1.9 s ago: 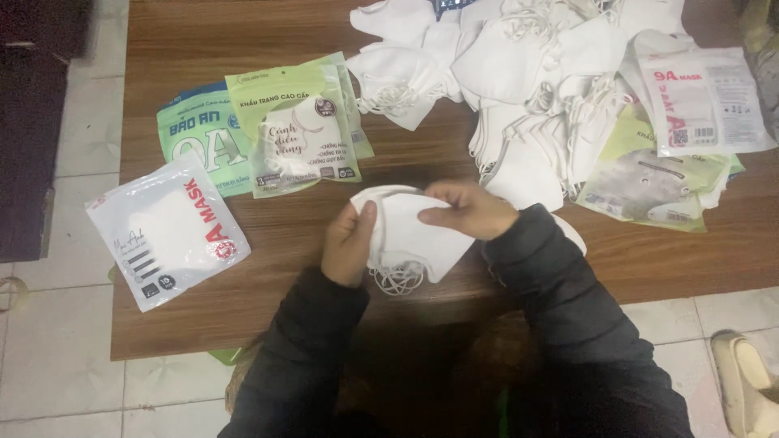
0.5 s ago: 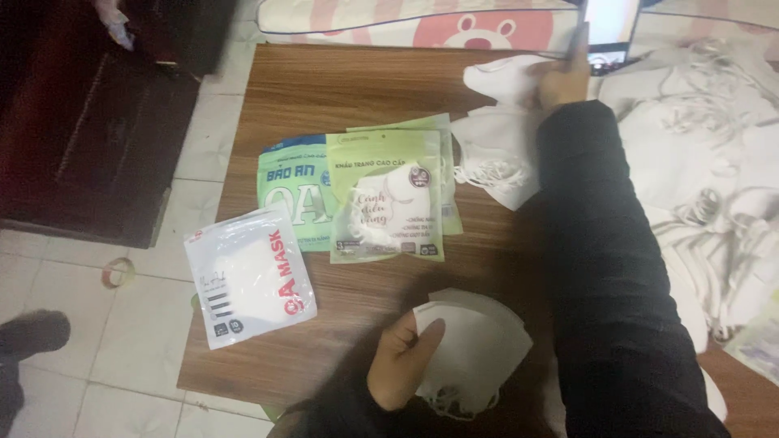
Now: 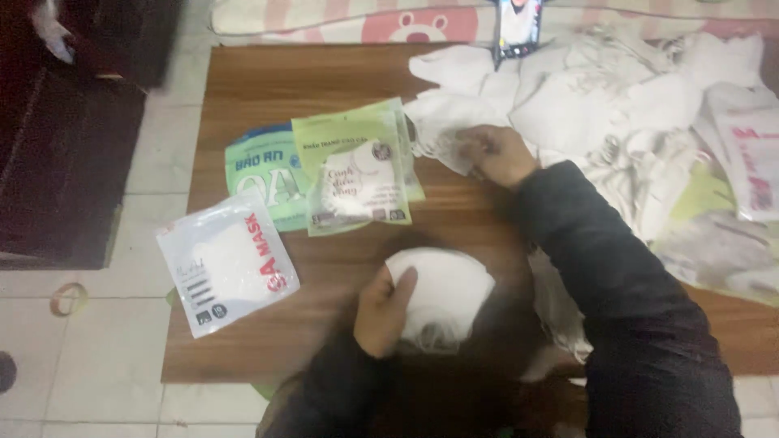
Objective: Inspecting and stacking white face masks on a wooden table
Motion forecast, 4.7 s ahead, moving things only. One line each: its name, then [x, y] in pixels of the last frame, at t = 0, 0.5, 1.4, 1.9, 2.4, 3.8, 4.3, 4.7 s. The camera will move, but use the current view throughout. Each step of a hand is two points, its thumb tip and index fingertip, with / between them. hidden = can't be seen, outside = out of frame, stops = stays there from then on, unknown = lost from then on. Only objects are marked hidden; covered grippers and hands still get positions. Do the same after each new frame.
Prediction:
left hand: [410, 270]/[408, 262] [402, 266]/[397, 254] [395, 268]/[405, 263] [409, 273]/[417, 266] [409, 273]/[414, 267] [408, 272]/[419, 265] [412, 271]/[421, 266] [418, 280]/[427, 273]
right hand: [464, 147]/[458, 141] [554, 224]/[549, 194] [478, 74]/[491, 50] [476, 79]/[480, 35] [463, 171]/[456, 145] [479, 59]/[512, 37] [460, 68]/[481, 31] [458, 81]/[449, 69]

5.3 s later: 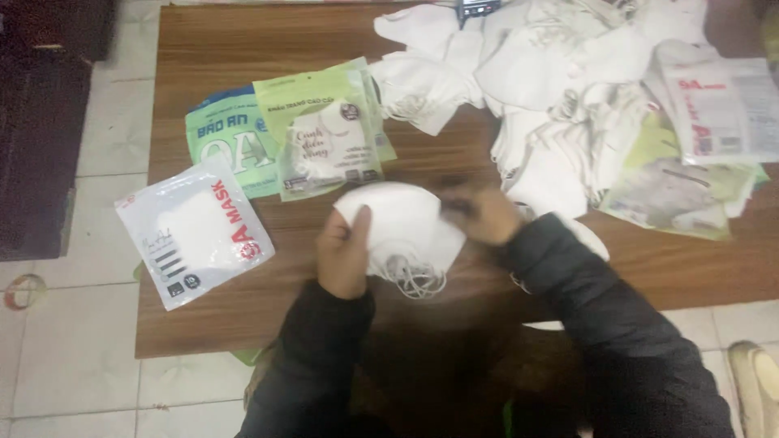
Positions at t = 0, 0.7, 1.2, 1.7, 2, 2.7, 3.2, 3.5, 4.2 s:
stack of white face masks: [399, 231] [403, 218] [426, 217] [410, 203] [387, 208] [422, 230] [422, 232] [420, 230] [397, 212]
white face mask: hidden hidden hidden [444, 221] [451, 208] [434, 234] [431, 237] [426, 234] hidden
left hand: [366, 209]/[364, 202] [375, 199]/[371, 191] [400, 200]/[397, 192] [384, 186]/[384, 175] [366, 191]/[365, 181] [402, 204]/[407, 198] [409, 209]/[410, 204] [404, 209]/[404, 197] [379, 207]/[379, 188]
right hand: [445, 217]/[441, 195] [416, 242]/[422, 200] [440, 232]/[443, 173] [451, 226]/[455, 189] [468, 183]/[470, 173] [435, 210]/[435, 206] [424, 213]/[425, 211] [420, 224]/[428, 192] [446, 219]/[452, 184]

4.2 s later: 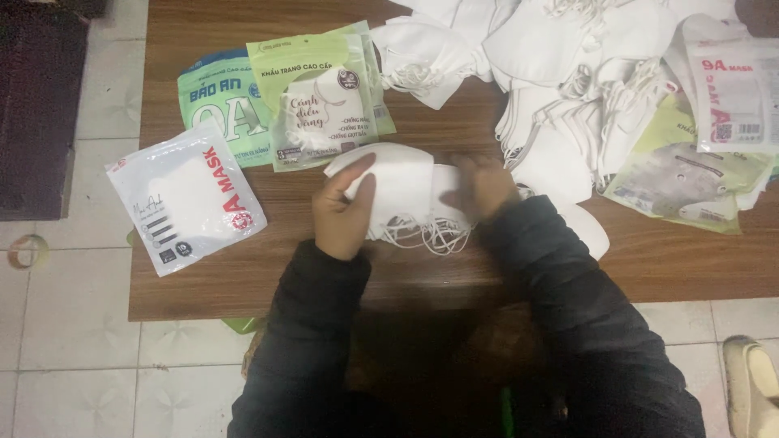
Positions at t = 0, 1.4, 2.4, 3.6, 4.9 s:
stack of white face masks: [389, 185] [412, 210] [406, 202] [386, 194] [411, 211]
white face mask: [448, 195] [432, 217] hidden hidden hidden
white face mask: hidden hidden hidden [443, 201] [432, 216]
left hand: [371, 179]/[372, 160] [419, 203]/[417, 192] [383, 180]/[396, 181] [375, 175]/[385, 172] [402, 188]/[410, 182]
right hand: [444, 196]/[453, 160] [430, 197]/[429, 194] [454, 195]/[449, 164] [446, 174]/[445, 175] [428, 182]/[426, 185]

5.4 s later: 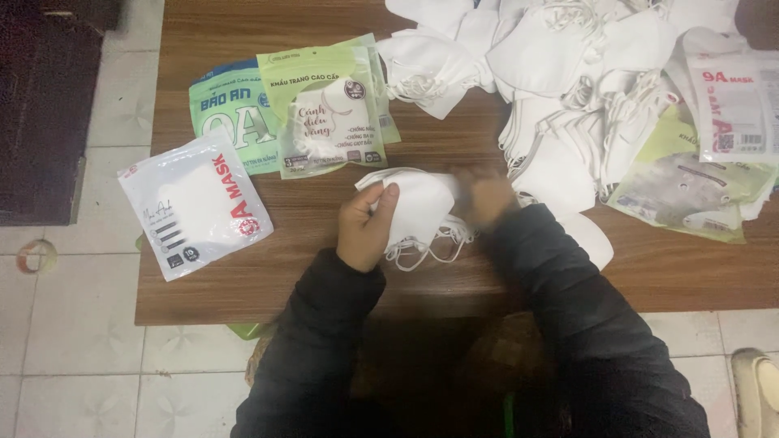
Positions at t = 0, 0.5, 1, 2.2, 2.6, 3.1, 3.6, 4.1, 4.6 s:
stack of white face masks: [409, 204] [404, 204] [376, 192] [412, 214] [407, 205] [407, 207] [397, 203] [386, 195] [411, 216]
white face mask: hidden [453, 206] [452, 195] [429, 220] hidden hidden hidden hidden hidden
white face mask: hidden hidden hidden hidden hidden hidden [455, 189] [448, 201] [433, 223]
left hand: [393, 185]/[402, 182] [391, 186]/[400, 181] [369, 176]/[375, 167] [397, 188]/[407, 184] [393, 188]/[398, 182] [396, 188]/[402, 181] [388, 185]/[394, 181] [381, 188]/[383, 181] [401, 193]/[407, 187]
right hand: [458, 161]/[482, 175] [457, 200]/[464, 178] [457, 172]/[458, 167] [433, 188]/[433, 187] [442, 208]/[455, 177] [450, 206]/[450, 175] [462, 174]/[467, 162] [451, 172]/[456, 162] [434, 198]/[435, 195]

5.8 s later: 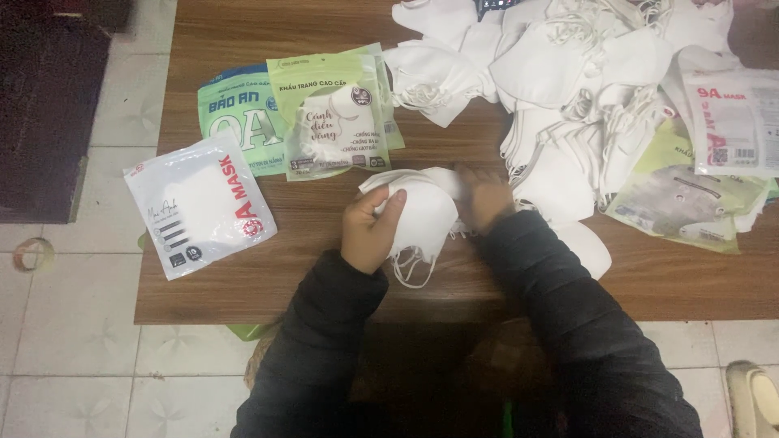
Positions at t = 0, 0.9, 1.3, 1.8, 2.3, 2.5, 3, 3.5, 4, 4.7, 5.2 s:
white face mask: [448, 186] [449, 189] [456, 179] [460, 187] [461, 188] [467, 183] [478, 166] [439, 218] [436, 221] hidden hidden
right hand: [453, 200]/[455, 167] [454, 199]/[457, 179] [460, 193]/[464, 176] [469, 177]/[471, 156] [479, 177]/[480, 170] [489, 174]/[489, 168] [500, 147]/[504, 142] [444, 190]/[445, 180] [439, 194]/[441, 186] [467, 174]/[467, 161] [486, 179]/[508, 135]

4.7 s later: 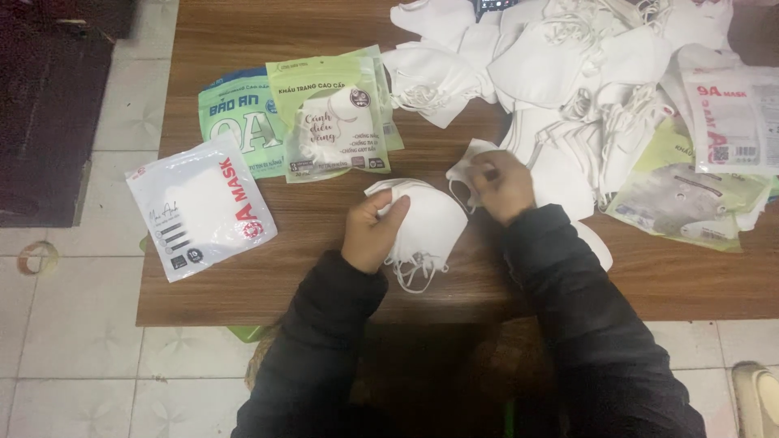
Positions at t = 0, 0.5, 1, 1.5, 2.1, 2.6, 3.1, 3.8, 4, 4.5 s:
stack of white face masks: [421, 221] [422, 222] [406, 213] [408, 216] [416, 217] [432, 225] [436, 226] [427, 223] [416, 218] [430, 230]
white face mask: [475, 168] [478, 169] [485, 147] [445, 213] [438, 221] hidden hidden hidden hidden hidden
white face mask: hidden hidden hidden [560, 179] [560, 179] [546, 181] [548, 182] [528, 169] [485, 224] [451, 235]
left hand: [407, 196]/[409, 193] [410, 199]/[413, 195] [399, 194]/[401, 186] [400, 192]/[404, 186] [408, 197]/[410, 192] [415, 202]/[419, 196] [417, 202]/[420, 195] [414, 199]/[416, 192] [412, 196]/[414, 189] [422, 207]/[426, 202]
right hand: [467, 176]/[466, 162] [486, 181]/[508, 137] [514, 136]/[514, 134] [457, 185]/[456, 179] [442, 196]/[442, 191] [537, 180]/[564, 153] [561, 178]/[567, 162] [545, 149]/[550, 142] [479, 186]/[483, 175] [444, 206]/[445, 196]

